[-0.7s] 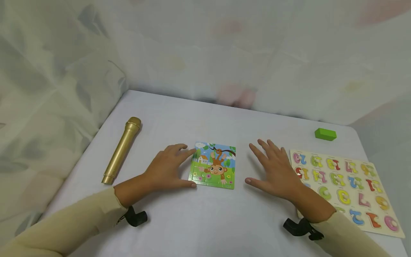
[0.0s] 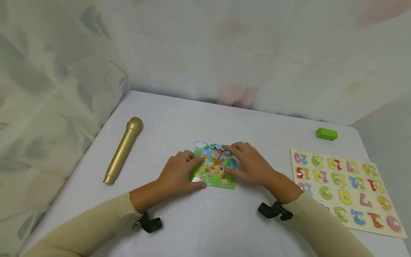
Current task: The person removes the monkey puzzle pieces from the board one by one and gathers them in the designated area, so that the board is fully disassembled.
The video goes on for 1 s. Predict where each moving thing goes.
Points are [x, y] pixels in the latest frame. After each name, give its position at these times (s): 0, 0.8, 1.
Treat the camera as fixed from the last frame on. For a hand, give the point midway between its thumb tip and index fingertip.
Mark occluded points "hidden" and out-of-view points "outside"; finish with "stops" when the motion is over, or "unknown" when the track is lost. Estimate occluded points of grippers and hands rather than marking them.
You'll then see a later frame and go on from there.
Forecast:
right hand: [220, 159] [201, 147] [201, 147]

